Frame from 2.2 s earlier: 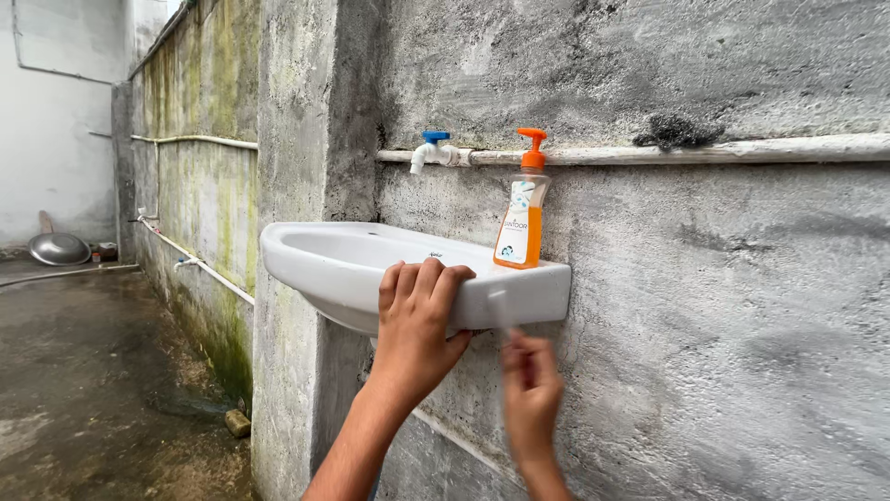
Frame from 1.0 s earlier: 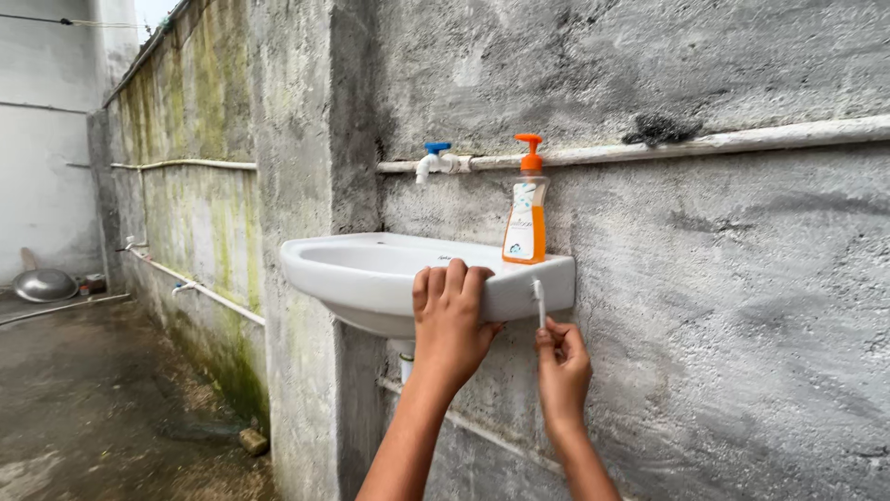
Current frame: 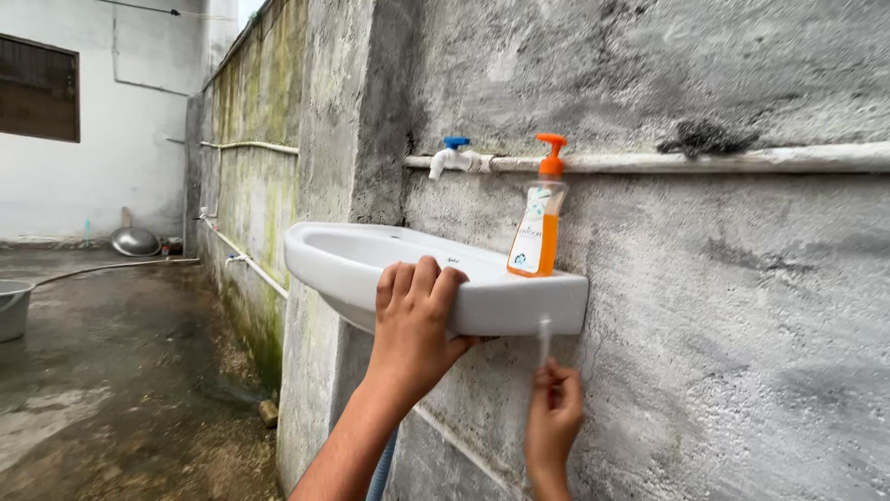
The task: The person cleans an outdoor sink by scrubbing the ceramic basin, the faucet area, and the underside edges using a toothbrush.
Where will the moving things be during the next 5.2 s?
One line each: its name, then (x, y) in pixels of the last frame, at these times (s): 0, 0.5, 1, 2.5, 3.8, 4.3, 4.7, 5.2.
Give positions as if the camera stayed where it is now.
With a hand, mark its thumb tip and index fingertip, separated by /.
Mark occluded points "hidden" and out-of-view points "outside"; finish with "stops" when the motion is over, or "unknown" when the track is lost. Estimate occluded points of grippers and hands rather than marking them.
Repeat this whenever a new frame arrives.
white and pink toothbrush: (545, 359) (543, 351) (528, 365) (578, 328) (571, 327) (562, 361) (568, 359) (566, 340)
left hand: (478, 342)/(459, 281) (458, 341)/(471, 278) (469, 332)/(481, 287) (470, 320)/(470, 290) (469, 337)/(468, 299) (470, 331)/(473, 291) (462, 343)/(484, 285) (460, 345)/(487, 288)
right hand: (537, 370)/(532, 373) (537, 363)/(533, 364) (533, 377)/(529, 374) (573, 334)/(571, 336) (569, 344)/(567, 337) (559, 371)/(552, 366) (566, 367)/(560, 360) (561, 351)/(556, 344)

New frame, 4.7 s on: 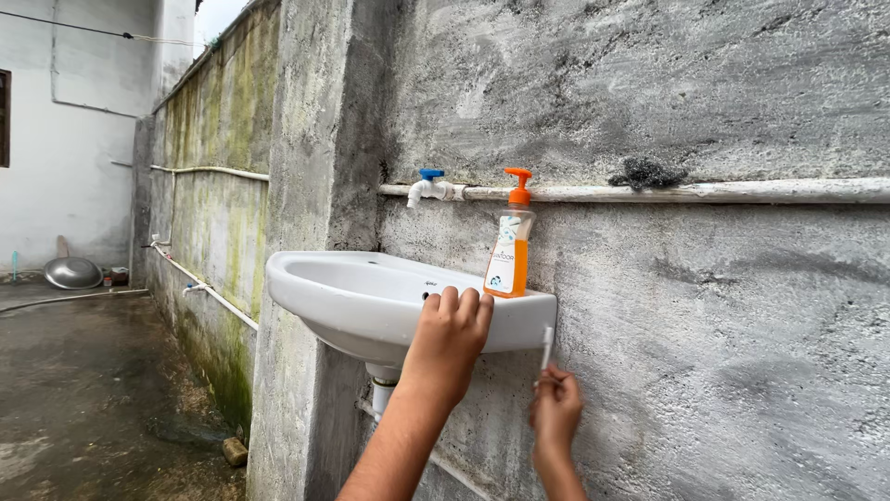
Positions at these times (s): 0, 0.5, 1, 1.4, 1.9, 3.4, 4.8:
white and pink toothbrush: (545, 362) (542, 345) (528, 337) (513, 336) (517, 362) (541, 359) (513, 348)
left hand: (453, 350)/(473, 297) (453, 352)/(475, 299) (454, 345)/(478, 289) (452, 347)/(478, 289) (452, 346)/(476, 290) (445, 357)/(474, 292) (443, 356)/(432, 293)
right hand: (543, 369)/(538, 364) (539, 355)/(534, 349) (528, 355)/(526, 347) (516, 353)/(510, 346) (512, 370)/(509, 364) (541, 364)/(536, 358) (511, 354)/(506, 355)

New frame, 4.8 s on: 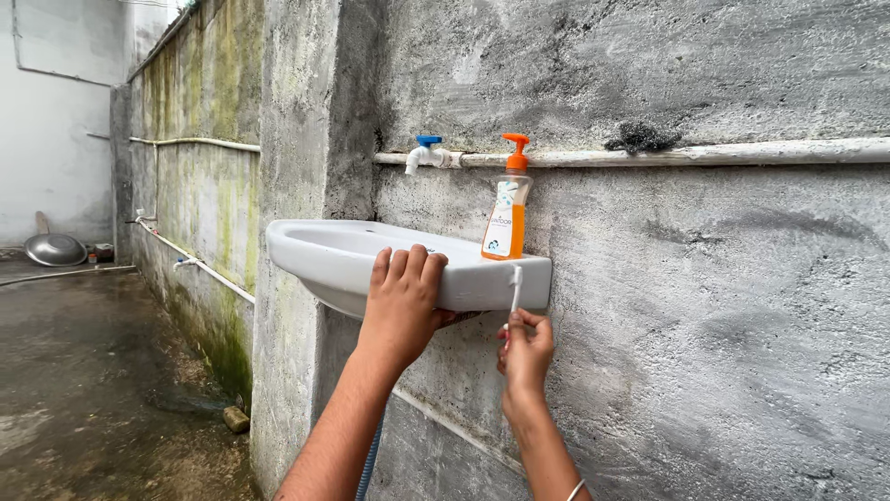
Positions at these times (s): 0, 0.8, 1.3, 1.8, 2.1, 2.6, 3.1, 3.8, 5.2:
white and pink toothbrush: (513, 308) (475, 305) (471, 333) (481, 329) (520, 325) (501, 337) (490, 318) (516, 316) (545, 318)
left hand: (449, 315)/(438, 256) (451, 314)/(438, 257) (444, 316)/(439, 258) (448, 315)/(441, 259) (447, 315)/(439, 259) (424, 307)/(444, 258) (420, 303)/(444, 258) (421, 297)/(442, 258) (440, 314)/(442, 260)
right hand: (512, 313)/(506, 314) (485, 315)/(482, 317) (469, 338)/(465, 344) (487, 342)/(479, 350) (519, 335)/(510, 340) (511, 343)/(517, 342) (504, 323)/(515, 313) (521, 324)/(539, 316) (552, 317)/(566, 323)

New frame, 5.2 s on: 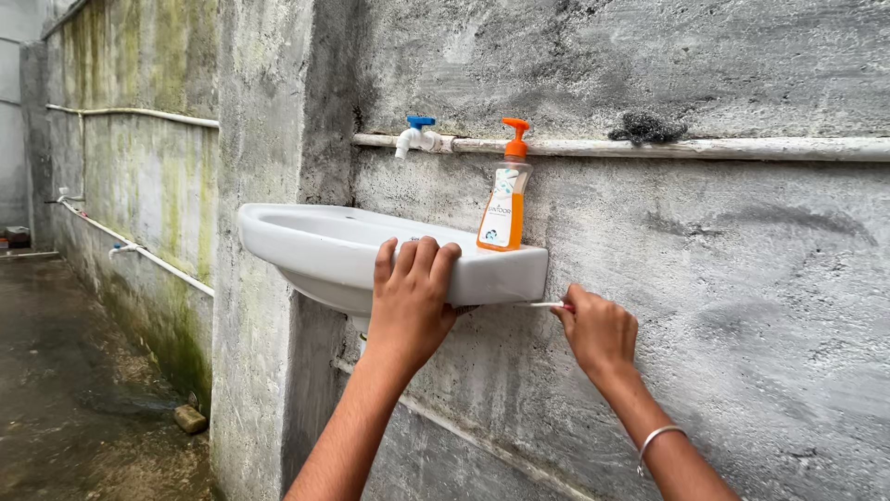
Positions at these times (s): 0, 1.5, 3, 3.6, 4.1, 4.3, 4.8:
white and pink toothbrush: (542, 305) (542, 302) (498, 302) (496, 338) (450, 328) (465, 326) (442, 314)
left hand: (446, 303)/(451, 248) (449, 306)/(453, 246) (347, 272)/(375, 236) (347, 282)/(373, 244) (345, 283)/(371, 245) (346, 290)/(365, 247) (351, 297)/(365, 249)
right hand: (550, 303)/(563, 309) (549, 302)/(562, 299) (494, 311)/(516, 308) (481, 350)/(480, 351) (468, 349)/(459, 352) (464, 343)/(458, 343) (435, 331)/(430, 345)

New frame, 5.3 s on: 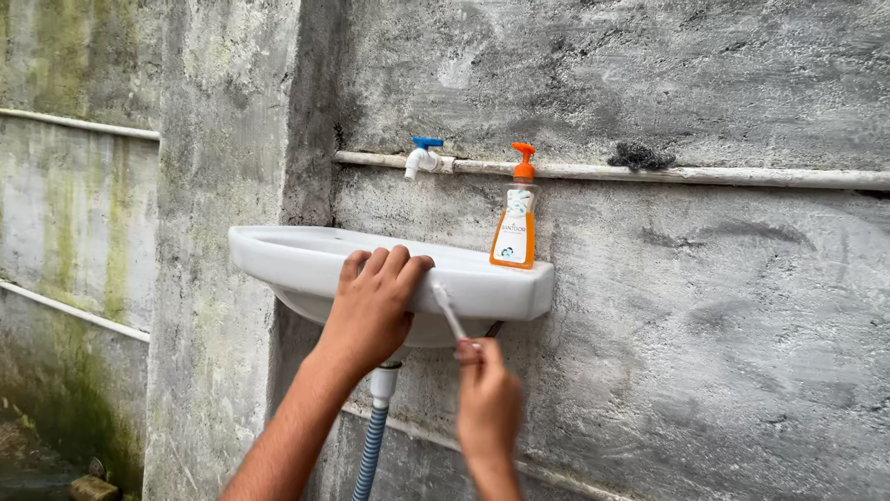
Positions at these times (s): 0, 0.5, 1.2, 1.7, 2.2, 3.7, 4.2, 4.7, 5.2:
white and pink toothbrush: (458, 330) (521, 327) (564, 350) (542, 328) (532, 352) (466, 321) (460, 318) (487, 354) (520, 348)
left hand: (400, 309)/(426, 261) (424, 319)/(424, 260) (422, 320)/(419, 260) (429, 323)/(414, 261) (432, 323)/(417, 261) (397, 324)/(395, 264) stops
right hand: (473, 346)/(468, 356) (514, 341)/(503, 348) (568, 357)/(545, 374) (543, 338)/(519, 350) (534, 365)/(514, 374) (476, 325)/(501, 319) (466, 324)/(490, 315) (495, 355)/(515, 359) (527, 365)/(513, 372)

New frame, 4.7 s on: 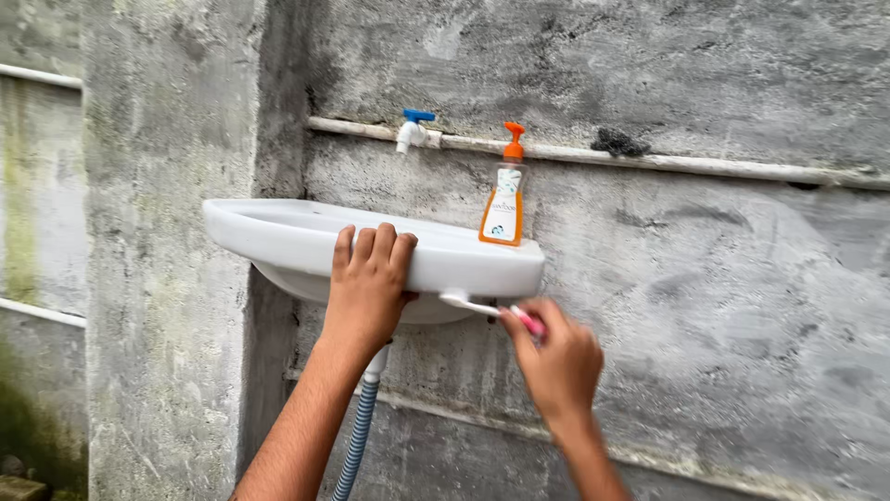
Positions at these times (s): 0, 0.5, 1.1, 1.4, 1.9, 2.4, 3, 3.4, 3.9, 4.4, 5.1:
white and pink toothbrush: (494, 312) (514, 305) (489, 294) (442, 302) (520, 311) (487, 322) (528, 307) (498, 266) (500, 256) (481, 232) (447, 289)
left hand: (410, 292)/(408, 235) (411, 292)/(408, 233) (412, 292)/(409, 234) (410, 293)/(408, 236) (413, 292)/(410, 234) (410, 290)/(409, 231) (372, 293)/(366, 234) (371, 290)/(364, 236) (369, 290)/(362, 234) (370, 289)/(363, 234) (370, 285)/(360, 227)
right hand: (504, 313)/(517, 315) (524, 320)/(506, 326) (487, 306)/(478, 311) (451, 322)/(445, 334) (519, 328)/(506, 341) (488, 342)/(483, 353) (534, 313)/(538, 315) (501, 261)/(509, 250) (499, 254)/(514, 236) (488, 239)/(499, 225) (453, 295)/(464, 289)

